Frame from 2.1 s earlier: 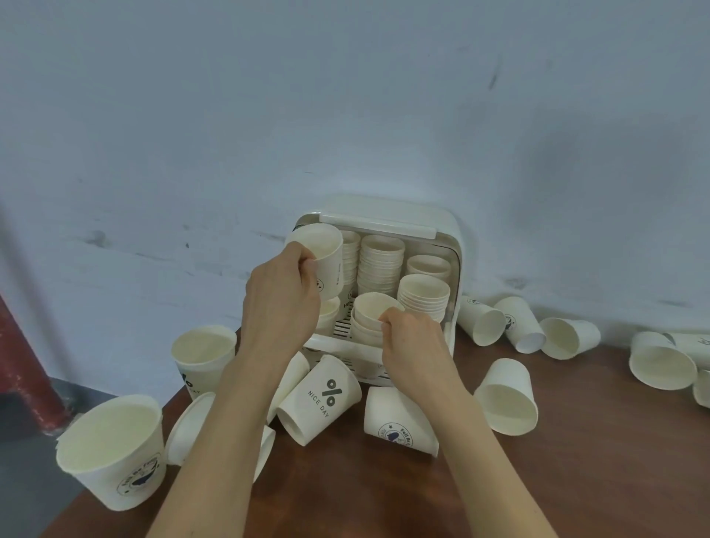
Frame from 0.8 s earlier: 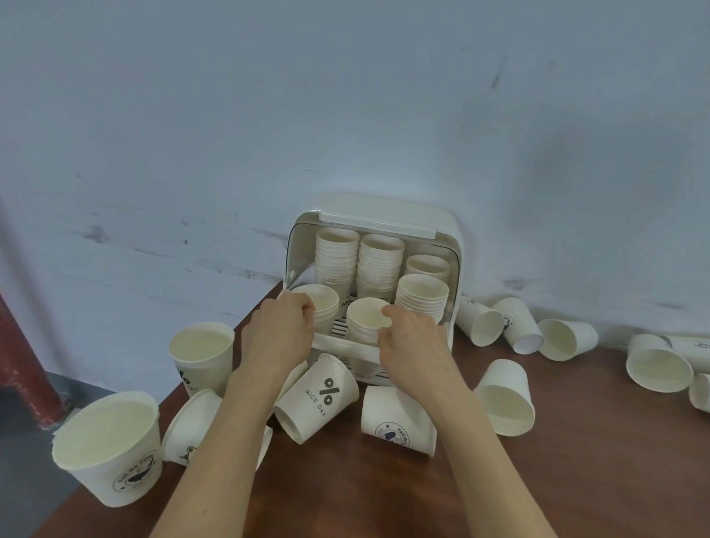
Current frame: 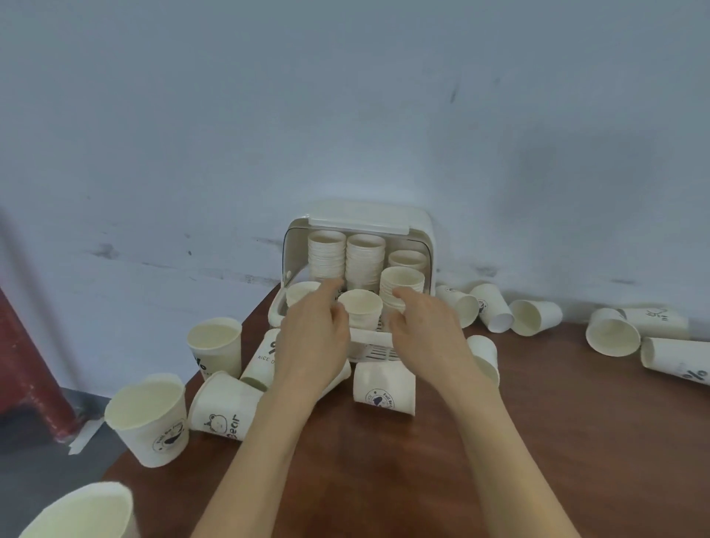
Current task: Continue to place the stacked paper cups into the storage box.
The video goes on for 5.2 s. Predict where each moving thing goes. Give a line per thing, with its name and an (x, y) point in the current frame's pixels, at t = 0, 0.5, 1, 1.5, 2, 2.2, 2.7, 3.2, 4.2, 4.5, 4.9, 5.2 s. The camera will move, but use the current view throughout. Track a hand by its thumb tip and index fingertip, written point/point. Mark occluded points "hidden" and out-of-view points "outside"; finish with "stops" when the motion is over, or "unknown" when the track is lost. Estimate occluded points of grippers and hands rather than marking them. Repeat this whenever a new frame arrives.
paper cup with bear drawing: (227, 408) (227, 408) (227, 408) (227, 408) (227, 408) (231, 403) (292, 417) (384, 419) outside outside (676, 489) (558, 449)
paper cup with bear drawing: hidden outside outside outside outside outside outside outside outside outside outside (697, 498)
left hand: (335, 299)/(343, 273) (373, 380)/(379, 339) (387, 466)/(389, 412) (307, 458)/(298, 408) (235, 401)/(200, 385) (250, 404)/(188, 385) (262, 420)/(260, 411) (374, 415)/(372, 418) outside outside (703, 495)/(677, 492) (576, 457)/(560, 453)
right hand: (399, 307)/(392, 300) (479, 392)/(465, 367) (512, 468)/(494, 442) (493, 512)/(473, 454) (430, 507)/(412, 454) (407, 497)/(392, 448) (390, 499)/(379, 453) (439, 499)/(427, 451) outside outside outside outside/(701, 483)

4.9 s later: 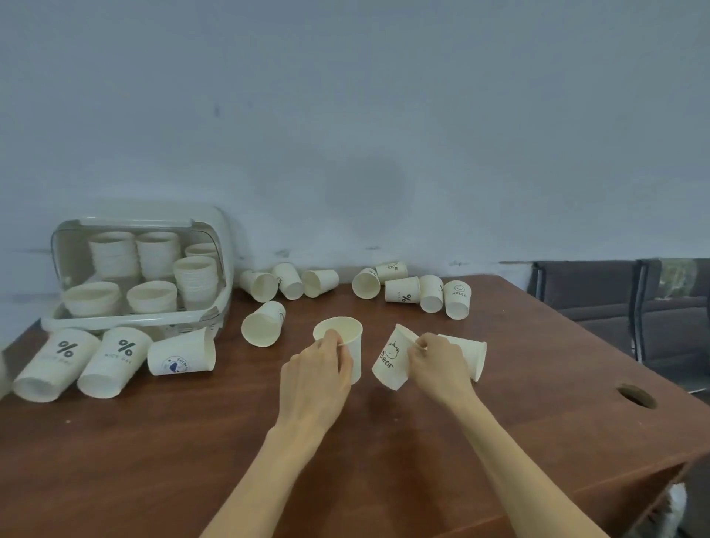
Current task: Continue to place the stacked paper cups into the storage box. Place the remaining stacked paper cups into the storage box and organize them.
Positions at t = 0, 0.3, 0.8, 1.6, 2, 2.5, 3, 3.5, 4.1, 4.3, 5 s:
paper cup with bear drawing: (342, 346) (282, 346) (166, 320) (97, 313) (79, 306) (66, 256) (83, 278) (93, 287) stops
paper cup with bear drawing: (397, 357) (346, 345) (235, 324) (150, 274) (155, 289) stops
left hand: (342, 340)/(338, 346) (283, 343)/(281, 347) (159, 320)/(162, 320) (97, 325)/(98, 328) (73, 312)/(77, 311) (50, 260)/(56, 263) (58, 269)/(63, 278) (80, 289)/(88, 295) (108, 257)/(104, 247) (164, 259)/(163, 246) (325, 269)/(327, 263)
right hand: (419, 347)/(414, 355) (355, 337)/(351, 339) (242, 319)/(239, 322) (155, 272)/(153, 276) (166, 296)/(160, 296) (158, 294)/(153, 297) (154, 295)/(151, 298) (157, 296)/(155, 304) (181, 281)/(174, 271) (218, 274)/(211, 269) (365, 265)/(362, 252)

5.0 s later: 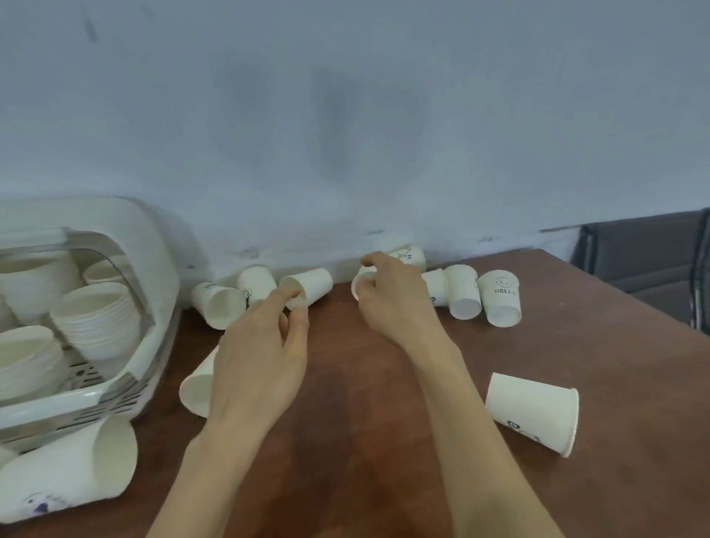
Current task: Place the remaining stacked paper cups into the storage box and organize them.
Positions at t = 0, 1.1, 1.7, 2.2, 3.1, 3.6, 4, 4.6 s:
paper cup with percent sign: (434, 287) (405, 286) (379, 266) (372, 271) (315, 289) (209, 301) (61, 288) outside
white paper cup: (307, 286) (307, 286) (307, 285) (306, 287) (206, 306) (89, 311) outside outside
left hand: (300, 299)/(304, 283) (345, 306)/(345, 291) (316, 298)/(306, 294) (308, 297)/(313, 298) (181, 294)/(191, 300) (38, 291)/(47, 313) outside outside
right hand: (369, 276)/(363, 253) (427, 283)/(429, 281) (398, 251)/(390, 251) (392, 257)/(381, 257) (315, 273)/(307, 279) (198, 279)/(190, 287) (34, 261)/(27, 274) outside

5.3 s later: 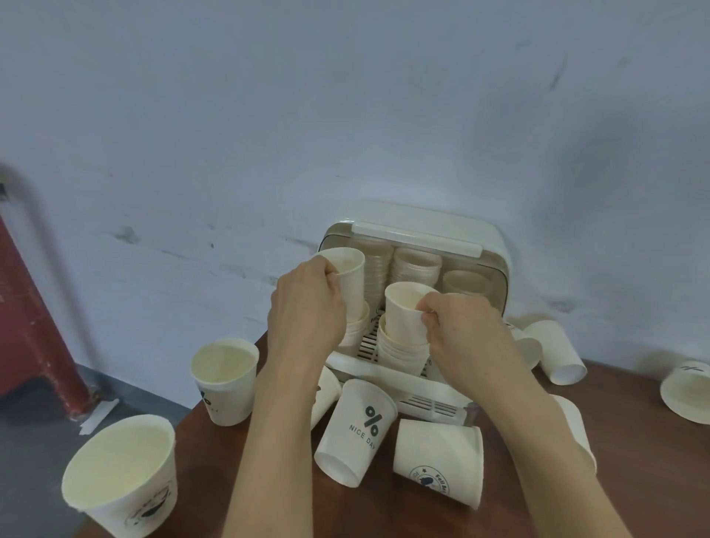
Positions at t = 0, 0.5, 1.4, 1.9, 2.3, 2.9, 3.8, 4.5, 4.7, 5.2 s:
paper cup with percent sign: (409, 312) (403, 327) stops
white paper cup: (346, 283) (347, 291) (356, 307) (351, 312) (346, 316) stops
percent sign NICE DAY paper cup: (325, 394) (325, 394) (325, 394) (325, 394) (325, 394) (311, 413) hidden (317, 313) (311, 314) (312, 318)
percent sign NICE DAY paper cup: (356, 433) (356, 433) (356, 433) (356, 433) (356, 433) (356, 433) (356, 433) (294, 412) (293, 413) (300, 420)
left hand: (324, 270)/(337, 279) (327, 281)/(337, 294) (341, 301)/(340, 285) (405, 286)/(407, 281) (302, 351)/(309, 338) (300, 378)/(315, 346) (306, 319)/(311, 306) (292, 286)/(298, 277) (287, 288)/(292, 279) (289, 290)/(295, 286)
right hand: (430, 315)/(417, 318) (425, 342)/(406, 338) (427, 325)/(415, 310) (450, 314)/(432, 307) (474, 310)/(454, 281) (402, 342)/(389, 318) (385, 365)/(388, 363) (288, 398)/(311, 360) (295, 401)/(310, 355) (304, 411)/(321, 396)

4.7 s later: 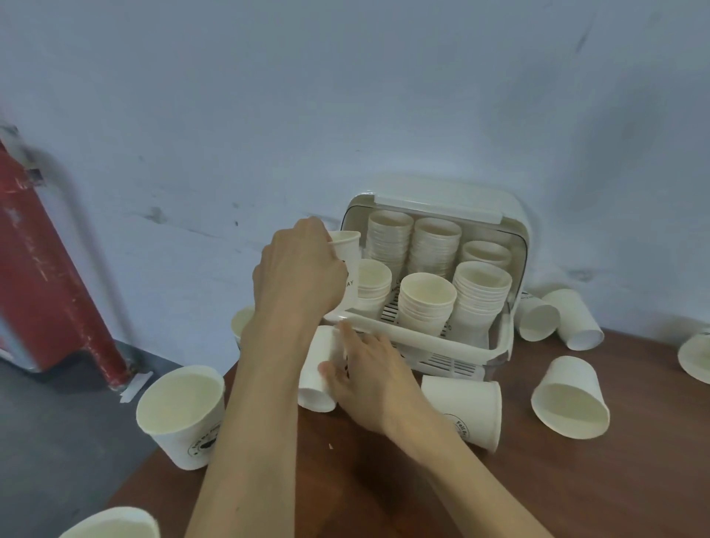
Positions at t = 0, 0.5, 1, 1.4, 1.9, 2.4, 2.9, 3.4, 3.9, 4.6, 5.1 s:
percent sign NICE DAY paper cup: (344, 272) (344, 276) (342, 269) (351, 264) (362, 248) (360, 229) (367, 268) stops
percent sign NICE DAY paper cup: (323, 369) (330, 375) (384, 334) (444, 258) (429, 285) stops
left hand: (318, 252)/(322, 245) (319, 254)/(324, 252) (322, 249)/(324, 250) (329, 250)/(333, 249) (339, 238)/(342, 241) (341, 225)/(349, 234) (354, 267)/(362, 271) (363, 279)/(366, 259) (450, 364)/(451, 329) outside outside
right hand: (326, 357)/(338, 318) (335, 365)/(349, 353) (409, 311)/(408, 321) (468, 258)/(464, 257) (440, 291)/(438, 294) (444, 298)/(443, 319) (440, 299)/(435, 296) (444, 322)/(433, 288) (546, 430)/(521, 364) outside unknown

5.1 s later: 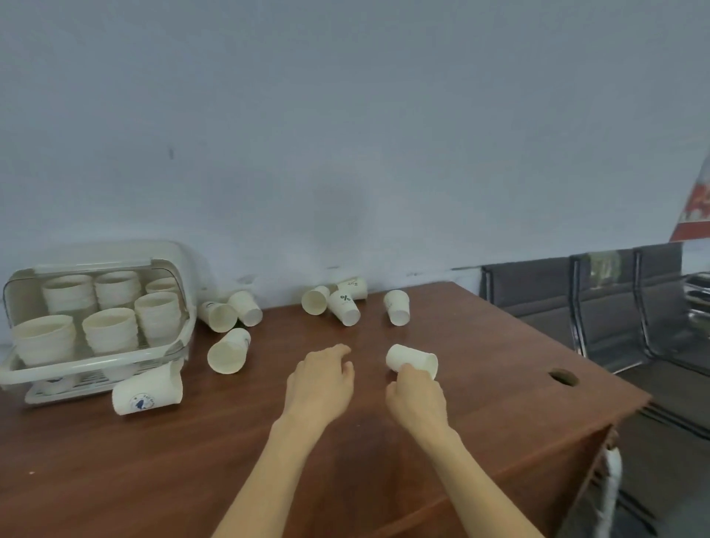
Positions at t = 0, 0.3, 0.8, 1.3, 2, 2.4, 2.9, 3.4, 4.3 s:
paper cup with bear drawing: (413, 362) (411, 364) (410, 357) (351, 347) (323, 356) (320, 352) (276, 353) (211, 320) (153, 289)
paper cup with round blue logo: (230, 351) (230, 351) (230, 351) (230, 351) (241, 345) (243, 344) (183, 322) (77, 299) outside
left hand: (348, 357)/(352, 341) (369, 355)/(370, 341) (347, 371)/(349, 362) (261, 358)/(254, 359) (258, 355)/(259, 360) (253, 351)/(255, 354) (186, 326)/(192, 321) (75, 298)/(82, 308) outside
right hand: (401, 380)/(400, 379) (416, 377)/(420, 377) (412, 366)/(409, 368) (350, 351)/(347, 353) (314, 355)/(313, 353) (305, 353)/(303, 349) (252, 357)/(249, 358) (169, 322)/(164, 318) (109, 285)/(102, 282)

